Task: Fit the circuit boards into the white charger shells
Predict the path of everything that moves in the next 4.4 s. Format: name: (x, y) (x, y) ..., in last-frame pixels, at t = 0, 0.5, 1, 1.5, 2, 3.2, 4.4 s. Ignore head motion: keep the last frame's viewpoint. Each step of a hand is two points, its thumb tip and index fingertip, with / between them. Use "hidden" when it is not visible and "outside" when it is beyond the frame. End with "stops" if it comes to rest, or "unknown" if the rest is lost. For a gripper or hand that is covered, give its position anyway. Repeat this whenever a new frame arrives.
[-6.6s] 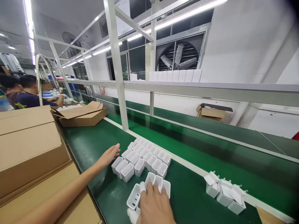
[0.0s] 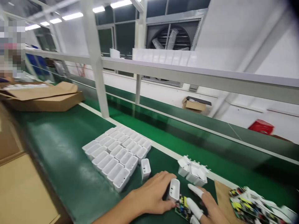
white charger shell: (174, 189) (175, 186) (177, 185) (177, 185) (179, 186) (179, 192) (179, 192)
circuit board with plug cap: (184, 207) (189, 198) (200, 189) (202, 191) (196, 191) (188, 196) (190, 196)
left hand: (174, 210)/(178, 183) (171, 199)/(176, 171) (167, 193)/(182, 172) (177, 190)/(177, 171) (176, 196)/(181, 171) (172, 200)/(189, 181) (173, 200)/(190, 184)
right hand: (193, 204)/(188, 190) (203, 212)/(192, 189) (209, 203)/(208, 182) (210, 206)/(208, 183) (205, 208)/(206, 188) (198, 215)/(195, 188) (198, 213)/(196, 185)

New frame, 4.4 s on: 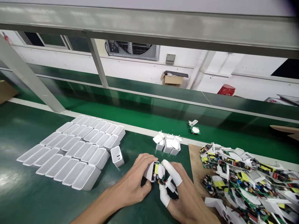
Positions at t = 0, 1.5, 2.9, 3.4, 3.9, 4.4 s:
white charger shell: (150, 172) (155, 167) (160, 178) (152, 166) (149, 143) hidden
circuit board with plug cap: (159, 172) (156, 166) hidden (152, 162) (151, 136) hidden
left hand: (145, 180)/(160, 161) (146, 163)/(149, 151) (160, 185)/(154, 160) (148, 171)/(149, 149) (150, 151)/(151, 127) (171, 159)/(174, 133)
right hand: (168, 184)/(163, 161) (168, 180)/(158, 178) (165, 171)/(154, 172) (163, 176)/(158, 165) unknown

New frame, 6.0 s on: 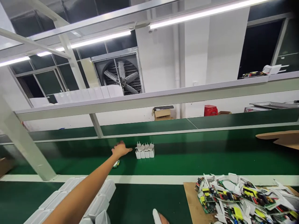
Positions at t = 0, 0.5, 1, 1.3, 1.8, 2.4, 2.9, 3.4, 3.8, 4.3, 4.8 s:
white charger shell: (103, 218) (103, 218) (103, 218) outside (147, 219) outside (146, 223) outside outside outside outside
circuit board with plug cap: (116, 163) (137, 159) outside outside (163, 222) (162, 209) (151, 223) outside outside outside outside
left hand: (132, 146)/(129, 144) (140, 165)/(140, 162) (132, 206)/(130, 198) outside outside/(147, 197) outside/(149, 203) outside/(148, 202) outside/(151, 205) outside/(152, 208) outside/(153, 208) outside/(155, 212)

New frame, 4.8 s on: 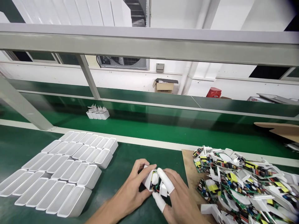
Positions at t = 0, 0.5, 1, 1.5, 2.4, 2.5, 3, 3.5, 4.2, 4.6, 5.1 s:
white charger shell: (150, 179) (152, 181) (153, 176) (154, 177) (154, 179) (155, 181) (154, 181) (160, 181) (174, 153) (170, 157) (170, 157)
circuit board with plug cap: (156, 180) (154, 181) (156, 171) (153, 169) (158, 167) (155, 166) (157, 170) (160, 174) (173, 147) stops
circuit board with plug cap: hidden hidden hidden hidden hidden hidden hidden hidden hidden (218, 159) (159, 190)
left hand: (149, 185)/(156, 167) (147, 183)/(151, 161) (149, 185)/(144, 155) (152, 188)/(146, 157) (158, 196)/(147, 160) (157, 194)/(149, 164) (161, 197)/(149, 164) (159, 186)/(163, 181) (176, 157)/(177, 154) (128, 153)/(127, 140) (79, 208)/(75, 203)
right hand: (164, 191)/(159, 172) (162, 187)/(154, 176) (164, 186)/(154, 177) (164, 187)/(154, 178) (162, 177)/(156, 174) (163, 177)/(155, 175) (161, 176)/(154, 176) (160, 186)/(162, 160) (229, 174)/(219, 166) (225, 163)/(218, 146) (180, 164)/(179, 155)

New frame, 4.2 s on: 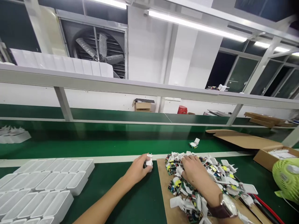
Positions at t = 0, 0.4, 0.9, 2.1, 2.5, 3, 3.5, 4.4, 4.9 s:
white charger shell: hidden hidden hidden hidden hidden (115, 200) (109, 200) (117, 197) (119, 193)
circuit board with plug cap: hidden (179, 160) (138, 203) (138, 203) (138, 203) (138, 199) (138, 195) (138, 206) (137, 192)
left hand: (151, 166)/(151, 163) (108, 163)/(108, 154) outside (99, 186)/(112, 170) (128, 190)/(128, 169) (122, 206)/(123, 189) (118, 207)/(120, 183) (115, 217)/(122, 178) (118, 206)/(121, 176)
right hand: (185, 168)/(180, 165) (178, 158)/(176, 149) (154, 172)/(154, 165) unknown

